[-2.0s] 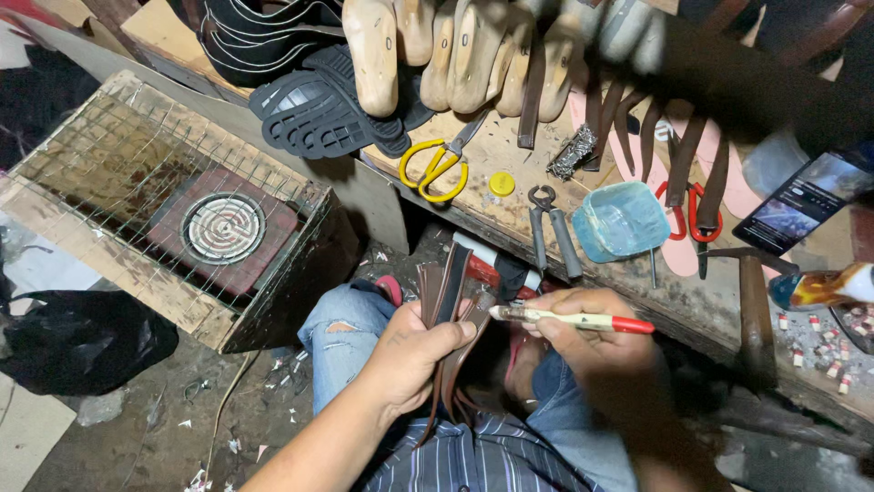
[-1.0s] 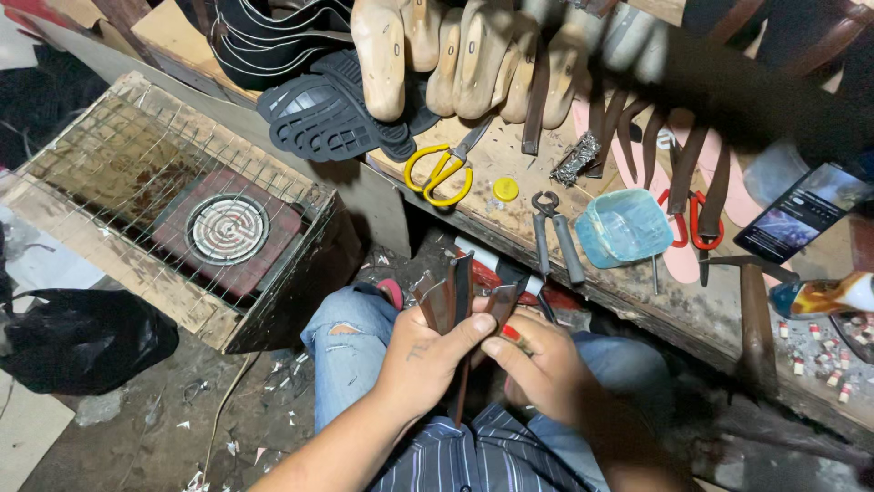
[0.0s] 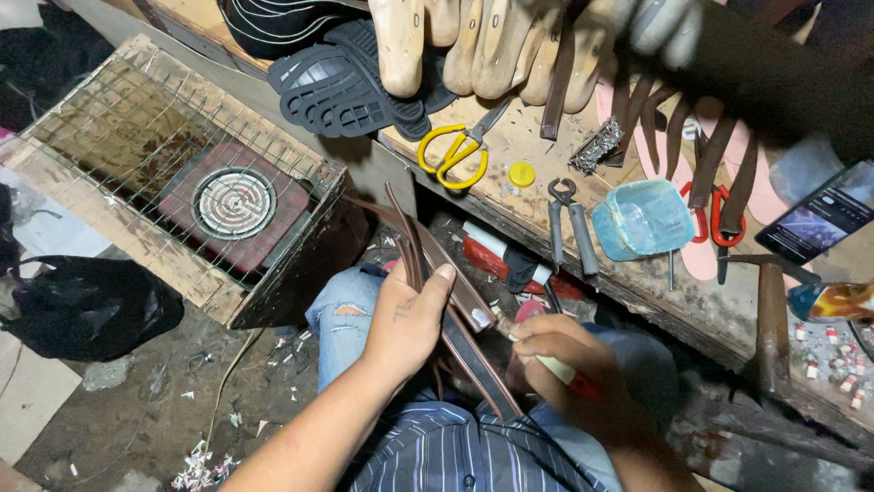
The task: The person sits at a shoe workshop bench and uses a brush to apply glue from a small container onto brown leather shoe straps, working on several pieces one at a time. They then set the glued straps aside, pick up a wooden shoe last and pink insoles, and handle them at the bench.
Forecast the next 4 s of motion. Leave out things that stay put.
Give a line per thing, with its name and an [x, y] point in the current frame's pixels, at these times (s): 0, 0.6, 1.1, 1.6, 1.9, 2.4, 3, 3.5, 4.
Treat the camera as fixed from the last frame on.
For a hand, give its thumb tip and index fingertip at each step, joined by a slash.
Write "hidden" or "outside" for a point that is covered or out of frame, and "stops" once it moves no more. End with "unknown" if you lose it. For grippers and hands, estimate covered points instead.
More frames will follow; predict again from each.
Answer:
glue brush with cream and red handle: [549, 361] [540, 366] [529, 364] [548, 323] [653, 295] [787, 165] [792, 117] [678, 212] [713, 233]
brown leather strap: [430, 253] [439, 253] [440, 252] [500, 267] [600, 230] [748, 144] [719, 101] [713, 118] [713, 118]
brown leather strap: [451, 325] [455, 324] [456, 324] [475, 362] [463, 337] [443, 296] [445, 307] [472, 336] [465, 339]
brown leather strap: [417, 273] [421, 269] [425, 268] [470, 299] [448, 302] [412, 282] [419, 278] [449, 299] [457, 286]
brown leather strap: [410, 271] [415, 269] [417, 268] [461, 301] [439, 303] [400, 281] [406, 276] [436, 300] [446, 284]
left hand: [449, 269]/[455, 267] [453, 269]/[458, 269] [455, 273]/[461, 274] [502, 319]/[508, 309] [475, 322]/[484, 305] [439, 294]/[444, 288] [453, 296]/[456, 274] [482, 316]/[493, 302] [479, 321]/[507, 283]
right hand: [528, 371]/[522, 357] [532, 382]/[533, 367] [516, 382]/[508, 362] [513, 329]/[500, 305] [617, 294]/[613, 269] [766, 171]/[780, 152] [770, 115]/[781, 118] [661, 222]/[666, 207] [689, 233]/[700, 223]

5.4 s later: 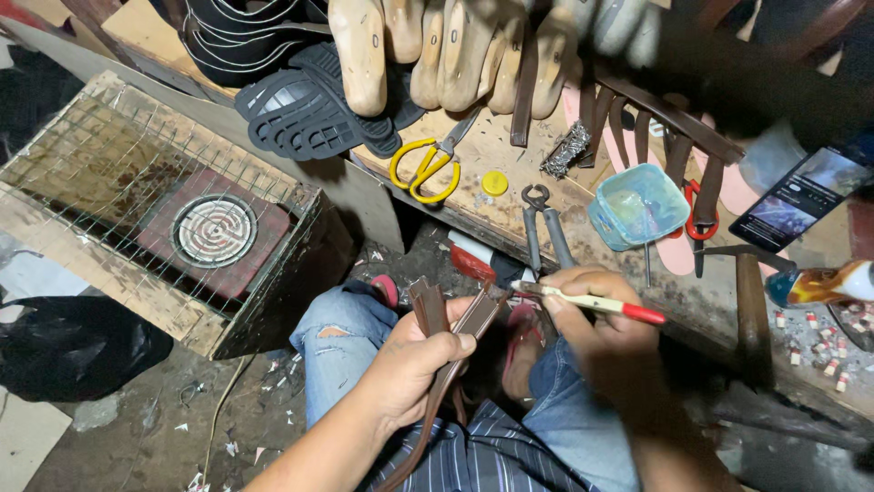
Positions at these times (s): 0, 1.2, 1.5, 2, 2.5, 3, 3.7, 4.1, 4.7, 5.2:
glue brush with cream and red handle: [590, 302] [721, 246] [612, 308] [529, 377] [553, 356] [548, 359] [715, 137] [709, 120] [664, 202] [684, 235]
brown leather strap: [444, 376] [417, 359] [421, 322] [368, 254] [372, 263] [447, 280] [668, 114] [662, 108] [682, 139] [682, 139]
brown leather strap: [436, 314] [389, 338] [405, 360] [414, 297] [411, 295] [466, 344] [412, 343] [424, 336] [446, 349] [446, 344]
brown leather strap: [422, 314] [377, 340] [397, 363] [399, 300] [397, 298] [456, 349] [403, 322] [408, 308] [428, 321] [421, 308]
left hand: [473, 343]/[495, 303] [423, 350]/[431, 344] [434, 379]/[434, 373] [443, 306]/[431, 289] [445, 312]/[435, 293] [492, 367]/[491, 358] [426, 323]/[443, 320] [422, 317]/[436, 311] [455, 337]/[464, 327] [458, 326]/[475, 312]
right hand: [558, 311]/[573, 296] [694, 246]/[698, 234] [595, 314]/[586, 293] [511, 388]/[503, 361] [533, 359]/[525, 343] [521, 360]/[513, 338] [711, 155]/[712, 129] [709, 124]/[713, 114] [641, 212]/[652, 199] [675, 228]/[658, 226]

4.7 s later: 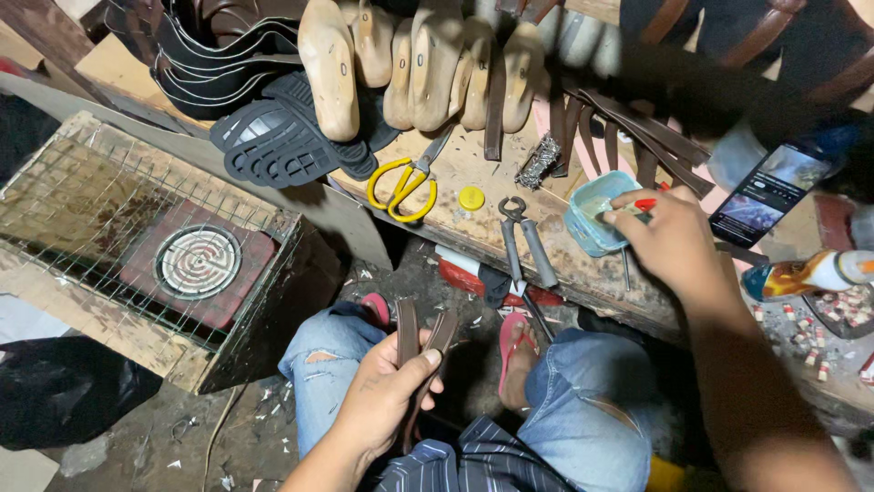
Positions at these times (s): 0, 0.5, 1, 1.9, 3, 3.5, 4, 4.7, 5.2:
glue brush with cream and red handle: [631, 209] [646, 242] [557, 321] [517, 363] [505, 366] [535, 358] [497, 376] [515, 355] [678, 154]
brown leather strap: [426, 369] [423, 364] [426, 374] [445, 339] [345, 277] [330, 265] [349, 268] [455, 291] [621, 131]
brown leather strap: [407, 342] [398, 329] [409, 333] [399, 342] [379, 318] [366, 308] [382, 314] [450, 352] [412, 366]
left hand: [434, 356]/[443, 345] [435, 346]/[452, 330] [448, 358]/[469, 337] [455, 345]/[465, 349] [417, 321]/[418, 316] [410, 312]/[408, 304] [419, 317]/[416, 310] [480, 378]/[484, 372] [416, 359]/[421, 356]
right hand: [609, 219]/[619, 206] [636, 236]/[622, 235] [529, 326]/[537, 313] [494, 354]/[490, 337] [490, 377]/[488, 366] [508, 360]/[511, 350] [486, 393]/[487, 379] [493, 359]/[488, 332] [671, 165]/[669, 147]

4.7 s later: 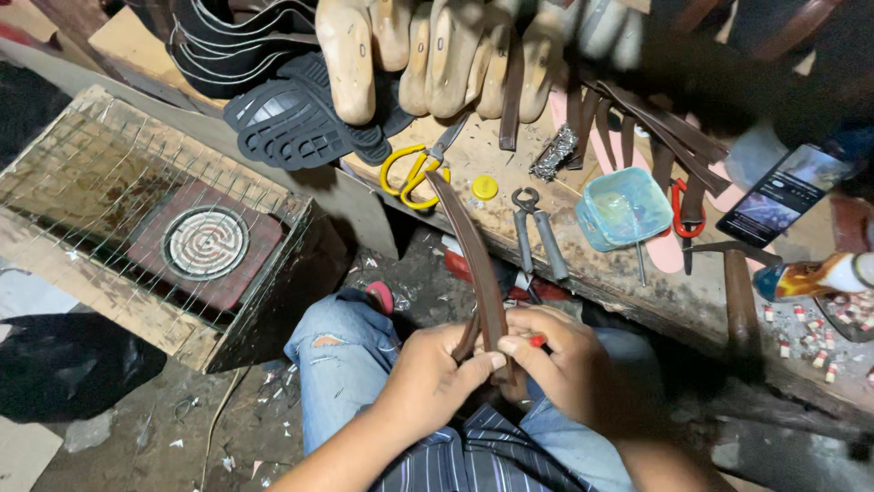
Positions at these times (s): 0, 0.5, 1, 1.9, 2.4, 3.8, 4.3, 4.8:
glue brush with cream and red handle: [533, 342] [702, 148] [712, 134] [658, 235] [587, 302] [678, 191] [556, 347] [557, 339]
brown leather strap: [481, 273] [642, 124] [649, 123] [660, 149] stops
brown leather strap: [467, 336] [423, 352] [422, 323] [438, 346] [459, 354] [445, 354] [404, 262] [407, 270]
left hand: [497, 363]/[501, 358] [430, 344]/[435, 341] [429, 324]/[438, 320] [449, 330]/[465, 314] [472, 344]/[494, 325] [456, 414]/[458, 413] [453, 296]/[454, 290] [449, 302]/[453, 296]
right hand: [510, 345]/[506, 319] [695, 158]/[693, 140] [695, 142]/[708, 136] [652, 233]/[640, 230] [562, 310]/[571, 290] [662, 200]/[670, 188] [539, 357]/[542, 339] [534, 342]/[536, 330]

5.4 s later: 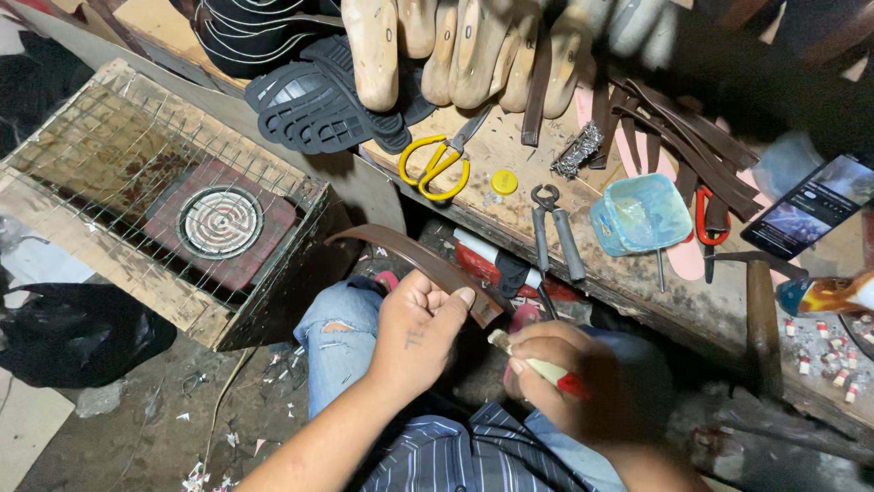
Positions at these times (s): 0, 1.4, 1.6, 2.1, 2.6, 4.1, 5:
glue brush with cream and red handle: [539, 365] [716, 167] [712, 174] outside hidden hidden [565, 343]
brown leather strap: [421, 257] [658, 155] [655, 154] [664, 164] stops
left hand: [468, 296]/[471, 285] [415, 313]/[400, 303] [415, 313]/[399, 306] [425, 315]/[407, 307] [439, 318]/[420, 309] [453, 326]/[440, 317] [577, 341]/[580, 341]
right hand: [517, 374]/[522, 354] [717, 184]/[718, 168] [732, 181]/[715, 168] outside outside outside [655, 390]/[651, 386]

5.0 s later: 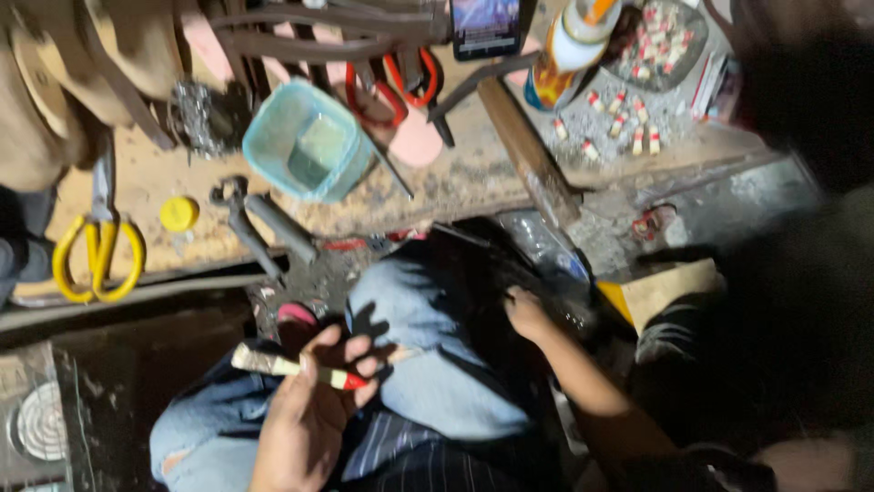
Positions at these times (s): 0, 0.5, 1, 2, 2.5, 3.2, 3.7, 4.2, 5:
glue brush with cream and red handle: [300, 369] hidden hidden [132, 454] [166, 449] [177, 456] outside outside outside
bunch of brown leather straps: [791, 43] [783, 24] [783, 24] [814, 44] [846, 50] outside [344, 287] [164, 432] outside
left hand: [303, 363]/[337, 337] [320, 244]/[346, 230] [364, 257]/[393, 247] [229, 417]/[244, 369] [227, 417]/[240, 366] [241, 437]/[248, 401] outside outside outside
right hand: [504, 275]/[505, 269] [528, 214]/[531, 216] [548, 251]/[543, 233] [755, 132]/[835, 93] [821, 174]/outside outside [290, 471]/[288, 424] outside outside

